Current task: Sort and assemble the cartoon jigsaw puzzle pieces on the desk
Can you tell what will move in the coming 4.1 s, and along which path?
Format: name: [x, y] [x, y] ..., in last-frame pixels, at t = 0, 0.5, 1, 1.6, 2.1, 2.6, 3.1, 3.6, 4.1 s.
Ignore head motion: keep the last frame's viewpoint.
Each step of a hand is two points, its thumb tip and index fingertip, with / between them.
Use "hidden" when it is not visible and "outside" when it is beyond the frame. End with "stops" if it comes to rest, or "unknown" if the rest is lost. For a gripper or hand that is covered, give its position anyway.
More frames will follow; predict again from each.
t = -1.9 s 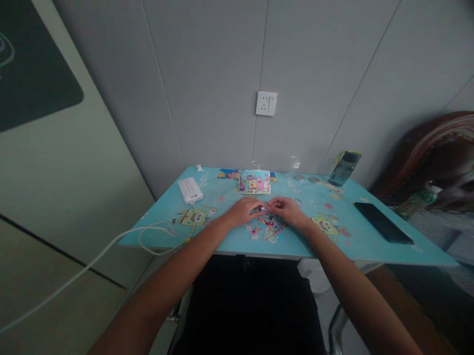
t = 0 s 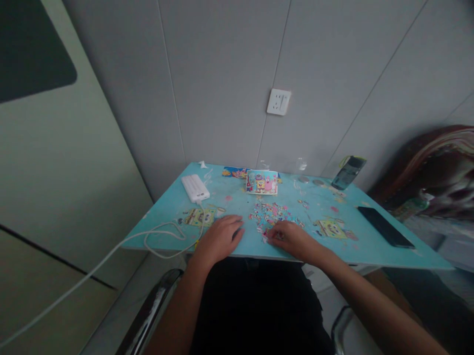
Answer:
small cartoon jigsaw piece: [265, 235] [265, 238] [261, 221] [293, 210] [304, 206] hidden hidden hidden hidden
right hand: [270, 240]/[270, 240] [269, 239]/[270, 239] [262, 223]/[264, 222] [295, 212]/[294, 209] [307, 208]/[306, 207] [310, 214]/[308, 213] [297, 223]/[296, 218] [302, 216]/[300, 215] [249, 211]/[246, 211]

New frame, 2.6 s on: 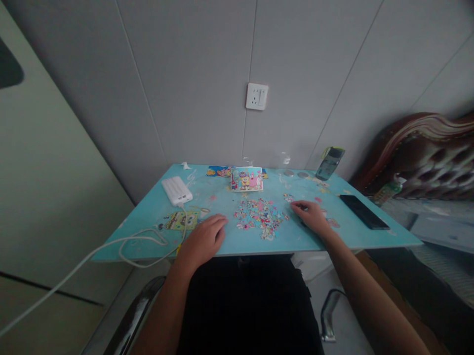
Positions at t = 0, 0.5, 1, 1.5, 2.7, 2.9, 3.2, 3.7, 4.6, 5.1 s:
small cartoon jigsaw piece: hidden hidden hidden hidden hidden hidden [239, 224] [239, 224] [239, 231] [246, 250]
left hand: [223, 229]/[230, 222] [224, 229]/[230, 221] [223, 228]/[230, 222] [223, 229]/[229, 223] [223, 228]/[227, 218] [224, 229]/[228, 218] [224, 228]/[228, 219] [223, 228]/[227, 219] [235, 240]/[241, 234] [235, 242]/[238, 240]
right hand: [294, 206]/[293, 205] [282, 216]/[282, 212] [286, 209]/[285, 209] [233, 209]/[231, 210] [242, 222]/[225, 216] [245, 218]/[227, 211] [246, 228]/[238, 225] [240, 226]/[240, 224] [242, 245]/[242, 234] [252, 256]/[247, 254]

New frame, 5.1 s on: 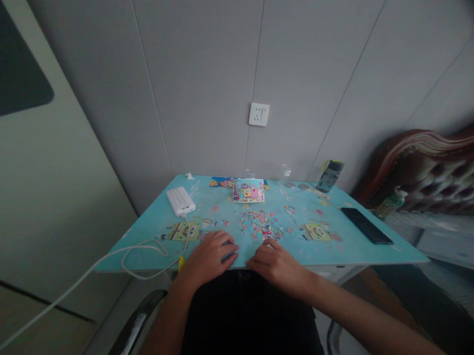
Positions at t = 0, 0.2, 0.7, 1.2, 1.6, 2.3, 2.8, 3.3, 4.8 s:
small cartoon jigsaw piece: [248, 263] [257, 249] [300, 211] hidden hidden hidden hidden hidden hidden
small cartoon jigsaw piece: hidden hidden hidden [238, 237] [234, 232] [300, 217] hidden hidden hidden
left hand: [236, 255]/[239, 252] [237, 260]/[240, 253] [237, 251]/[242, 245] [232, 242]/[237, 230] [226, 237]/[233, 228] [226, 238]/[232, 232] [227, 238]/[233, 233] [226, 238]/[233, 233] [220, 234]/[224, 227]
right hand: [253, 269]/[249, 268] [267, 255]/[259, 250] [302, 212]/[301, 213] [241, 241]/[238, 237] [237, 238]/[235, 238] [303, 219]/[302, 218] [292, 230]/[291, 228] [269, 230]/[267, 233] [246, 236]/[243, 237]

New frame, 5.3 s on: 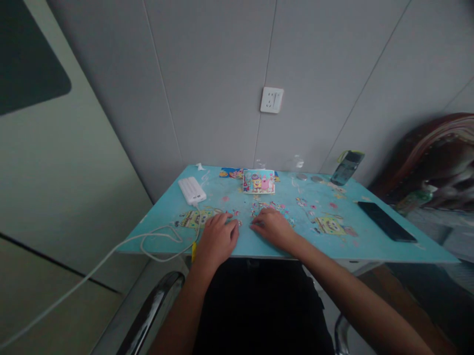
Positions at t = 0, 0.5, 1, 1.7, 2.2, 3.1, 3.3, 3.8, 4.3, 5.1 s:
small cartoon jigsaw piece: hidden hidden hidden [254, 223] [254, 223] [254, 223] [252, 223] [302, 198] hidden hidden
right hand: [253, 226]/[254, 225] [252, 230]/[254, 226] [256, 226]/[253, 226] [256, 226]/[255, 224] [256, 226]/[256, 224] [255, 229]/[255, 226] [256, 227]/[257, 228] [304, 201]/[301, 195] [324, 208]/[323, 207] [260, 200]/[258, 198]

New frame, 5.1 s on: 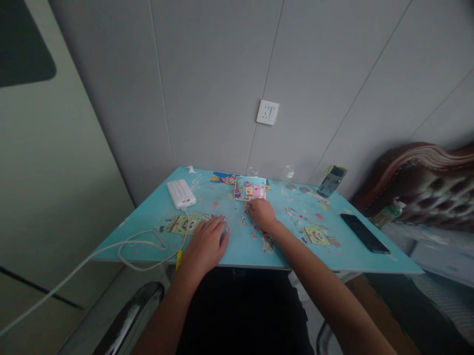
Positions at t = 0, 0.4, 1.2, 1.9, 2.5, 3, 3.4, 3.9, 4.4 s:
small cartoon jigsaw piece: [248, 205] [248, 205] [305, 208] hidden hidden hidden hidden hidden hidden
small cartoon jigsaw piece: hidden hidden hidden [264, 216] [257, 219] [272, 215] [293, 217] hidden hidden
right hand: [251, 207]/[249, 205] [251, 209]/[249, 204] [307, 209]/[304, 207] [268, 219]/[267, 217] [259, 223]/[257, 219] [273, 218]/[271, 216] [294, 218]/[293, 219] [275, 228]/[272, 229] [260, 229]/[253, 228]

